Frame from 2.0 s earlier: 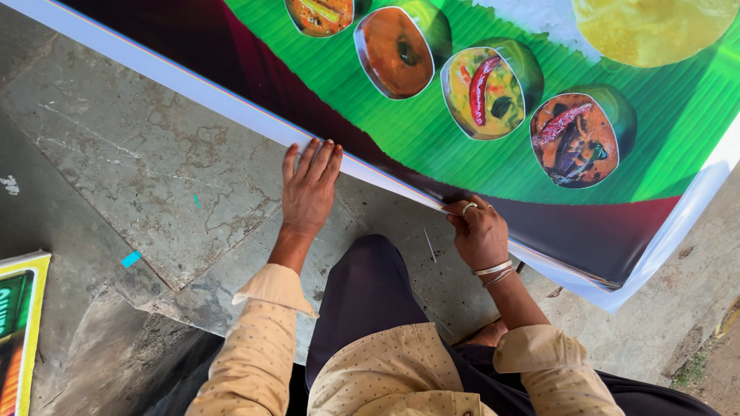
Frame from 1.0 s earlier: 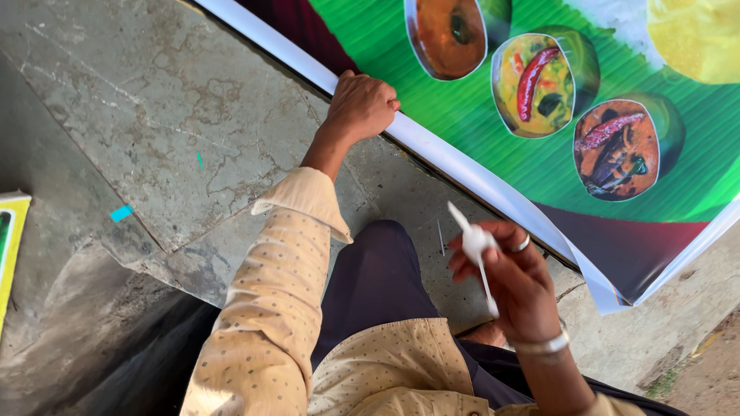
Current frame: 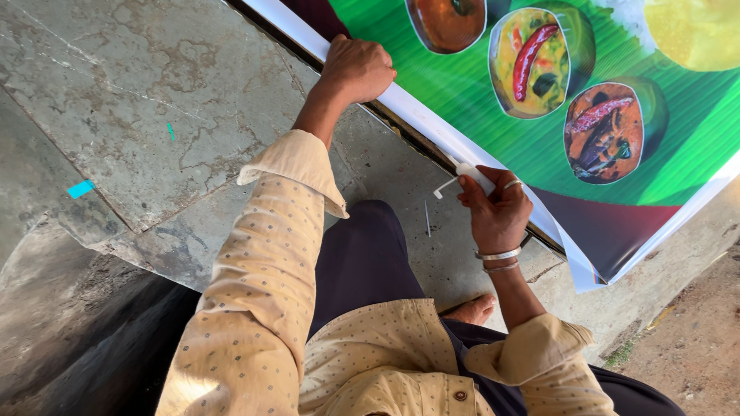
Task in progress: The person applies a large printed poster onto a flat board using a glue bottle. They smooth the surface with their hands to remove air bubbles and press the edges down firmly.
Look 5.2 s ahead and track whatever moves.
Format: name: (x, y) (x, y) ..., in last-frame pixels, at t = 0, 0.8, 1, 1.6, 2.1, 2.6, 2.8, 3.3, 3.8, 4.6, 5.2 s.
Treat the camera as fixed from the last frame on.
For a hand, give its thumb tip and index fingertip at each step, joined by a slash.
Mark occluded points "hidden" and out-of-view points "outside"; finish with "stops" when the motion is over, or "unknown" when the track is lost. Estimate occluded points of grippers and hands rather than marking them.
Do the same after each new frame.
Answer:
small white glue bottle: (474, 178) (576, 261) (595, 279) (612, 306) (565, 292) (545, 318) (574, 266) (448, 126) (445, 131) (466, 123) (522, 173)
large printed food poster: (538, 87) (562, 102) (561, 106) (552, 114) (530, 116) (533, 110) (523, 101) (521, 89) (516, 87) (514, 97) (514, 97)
left hand: (396, 68)/(380, 90) (391, 68)/(377, 84) (389, 66)/(376, 80) (387, 71)/(371, 83) (369, 128)/(361, 93) (360, 97)/(358, 109) (367, 106)/(363, 117) (369, 119)/(367, 124) (367, 138)/(365, 129) (458, 106)/(448, 62) (455, 105)/(443, 62)
right hand: (463, 177)/(476, 172) (568, 258)/(576, 254) (586, 275)/(594, 272) (609, 300)/(613, 299) (564, 295)/(566, 290) (558, 321)/(552, 306) (557, 279)/(569, 257) (452, 130)/(455, 107) (448, 142)/(453, 113) (469, 131)/(483, 108) (519, 180)/(534, 158)

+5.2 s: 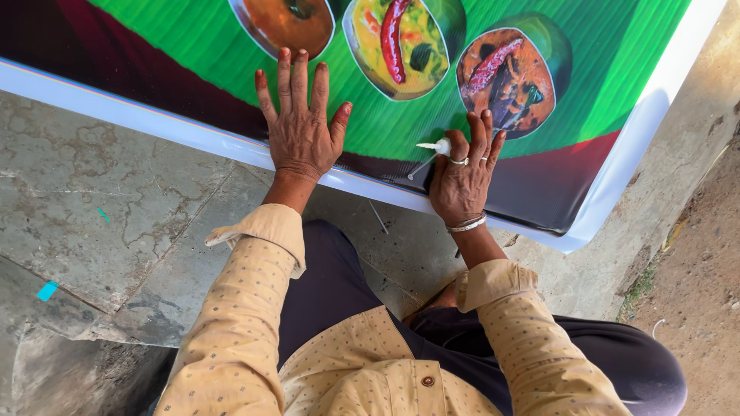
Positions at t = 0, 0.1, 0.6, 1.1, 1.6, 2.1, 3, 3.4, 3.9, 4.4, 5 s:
small white glue bottle: (444, 147) (439, 148) (436, 148) (465, 155) (507, 160) (524, 160) (526, 153) (529, 153) (523, 148) (516, 150) (516, 151)
left hand: (348, 104)/(321, 64) (351, 106)/(323, 65) (409, 139)/(395, 92) (415, 148)/(409, 103) (413, 150)/(404, 104) (405, 151)/(402, 108) (405, 147)/(413, 104) (419, 157)/(421, 111) (421, 152)/(431, 109) (452, 179)/(474, 142) (480, 192)/(504, 153)
right hand: (445, 154)/(449, 129) (441, 157)/(445, 131) (436, 157)/(443, 131) (465, 160)/(474, 137) (503, 168)/(516, 147) (516, 160)/(533, 148) (518, 154)/(537, 141) (518, 153)/(537, 142) (515, 151)/(535, 139) (510, 154)/(534, 140) (508, 156)/(533, 141)

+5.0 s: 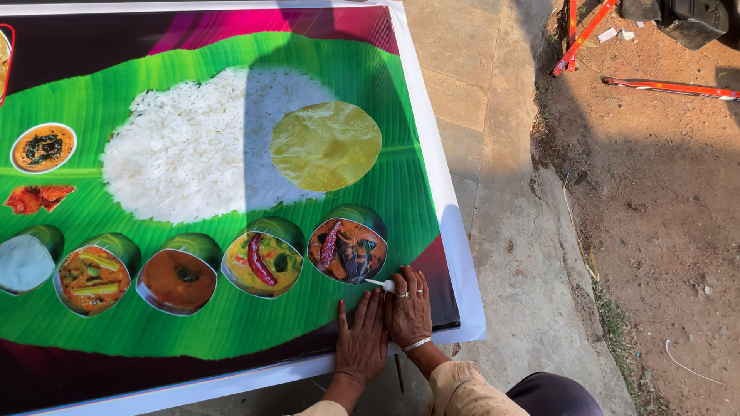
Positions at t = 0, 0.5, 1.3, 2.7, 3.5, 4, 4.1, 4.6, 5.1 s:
small white glue bottle: (388, 285) (403, 282) (399, 282) (323, 290) (303, 296) (203, 331) (212, 331) (237, 339) (249, 341)
left hand: (382, 328)/(376, 293) (391, 327)/(380, 291) (323, 339)/(293, 315) (275, 340)/(241, 321) (198, 350)/(155, 337) (217, 367)/(172, 352) (219, 370)/(175, 354) (234, 383)/(194, 362) outside/(176, 374)
right hand: (387, 292)/(394, 274) (398, 287)/(404, 274) (395, 285)/(400, 272) (315, 295)/(322, 281) (288, 299)/(293, 281) (198, 334)/(196, 313) (208, 335)/(207, 313) (235, 345)/(232, 322) (249, 343)/(247, 323)

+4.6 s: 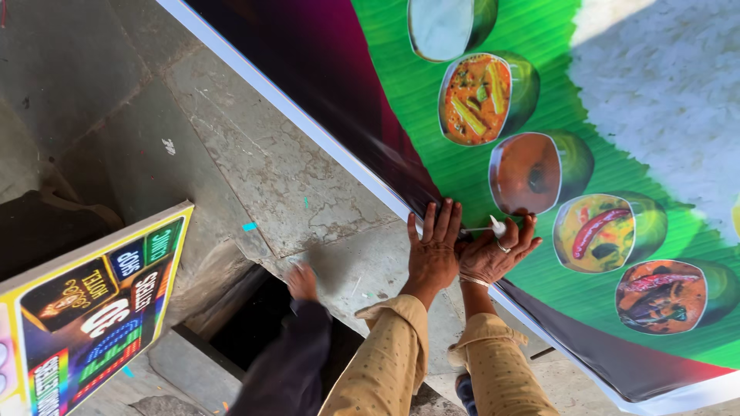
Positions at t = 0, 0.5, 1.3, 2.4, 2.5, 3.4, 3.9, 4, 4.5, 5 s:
small white glue bottle: (499, 229) (506, 242) (531, 229) (357, 132) (342, 117) (416, 185) (486, 260) (492, 271) (443, 154) (379, 92)
large printed food poster: (532, 156) (532, 156) outside outside outside outside (383, 21) (384, 27) (337, 20) (294, 15)
left hand: (462, 242)/(455, 202) (429, 254)/(445, 207) (285, 79)/(295, 71) (305, 32)/(300, 43) (306, 33)/(302, 43) (312, 38)/(306, 46) (312, 40)/(302, 50) (314, 44)/(303, 52) (296, 57)/(293, 62) (296, 67)/(292, 77)
right hand: (492, 228)/(510, 215) (503, 241)/(519, 230) (526, 228)/(540, 227) (348, 137)/(363, 126) (331, 117)/(348, 106) (404, 181)/(421, 178) (477, 251)/(492, 253) (485, 261)/(498, 264) (433, 154)/(449, 142) (373, 88)/(386, 78)

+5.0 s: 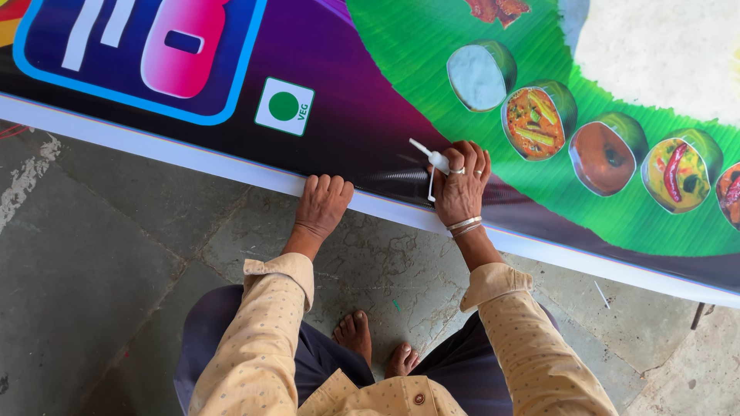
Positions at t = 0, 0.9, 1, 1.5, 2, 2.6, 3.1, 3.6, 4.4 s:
small white glue bottle: (439, 162) (432, 167) (433, 167) (433, 167) (455, 160) (519, 182) (546, 182) (557, 180) (588, 194)
large printed food poster: (405, 110) (434, 84) (438, 86) outside stops
left hand: (339, 186)/(341, 195) (349, 148)/(344, 179) (355, 155)/(344, 179) (378, 150)/(353, 123) (417, 164)/(404, 128) (408, 162)/(392, 129) (418, 164)/(403, 125) (423, 162)/(417, 123) (422, 168)/(419, 130)
right hand: (429, 164)/(445, 147) (426, 173)/(441, 154) (427, 173)/(442, 155) (429, 173)/(444, 156) (444, 162)/(464, 145) (511, 183)/(533, 167) (538, 185)/(561, 174) (548, 181)/(570, 175) (582, 184)/(601, 192)

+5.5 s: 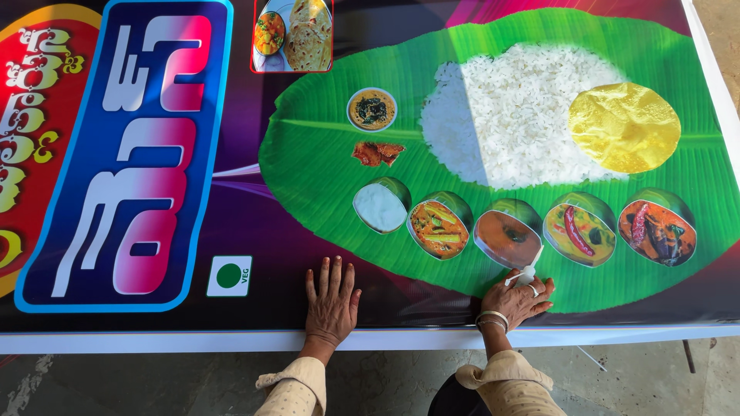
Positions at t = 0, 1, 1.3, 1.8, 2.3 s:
small white glue bottle: (526, 275) (533, 285) (536, 286) (524, 278) (456, 274)
right hand: (518, 265)/(539, 272) (529, 270)/(549, 279) (531, 269)/(550, 280) (514, 265)/(530, 268) (449, 265)/(467, 259)

